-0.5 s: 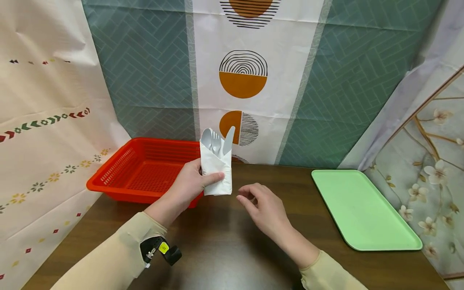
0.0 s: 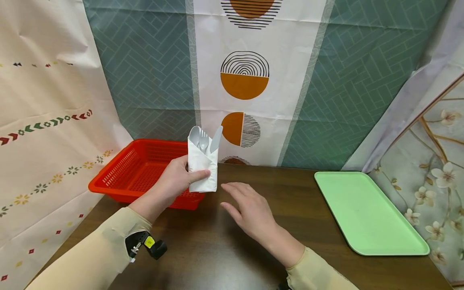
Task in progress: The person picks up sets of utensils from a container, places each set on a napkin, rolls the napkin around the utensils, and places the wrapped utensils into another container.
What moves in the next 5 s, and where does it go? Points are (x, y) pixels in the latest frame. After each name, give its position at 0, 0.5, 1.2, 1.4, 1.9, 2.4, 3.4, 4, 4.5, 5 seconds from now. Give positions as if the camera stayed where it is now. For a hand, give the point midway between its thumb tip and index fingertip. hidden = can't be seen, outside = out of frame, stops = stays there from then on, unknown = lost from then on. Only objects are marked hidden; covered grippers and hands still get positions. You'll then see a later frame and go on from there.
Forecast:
white napkin-wrapped plastic utensil set: (204, 161) (195, 159) (182, 156) (182, 156) (180, 163) (181, 168) (187, 173) (188, 176) stops
left hand: (205, 168) (196, 165) (182, 162) (181, 162) (180, 168) (180, 173) (184, 178) (184, 183) (183, 186) (183, 187)
right hand: (219, 196) (205, 201) (197, 208) stops

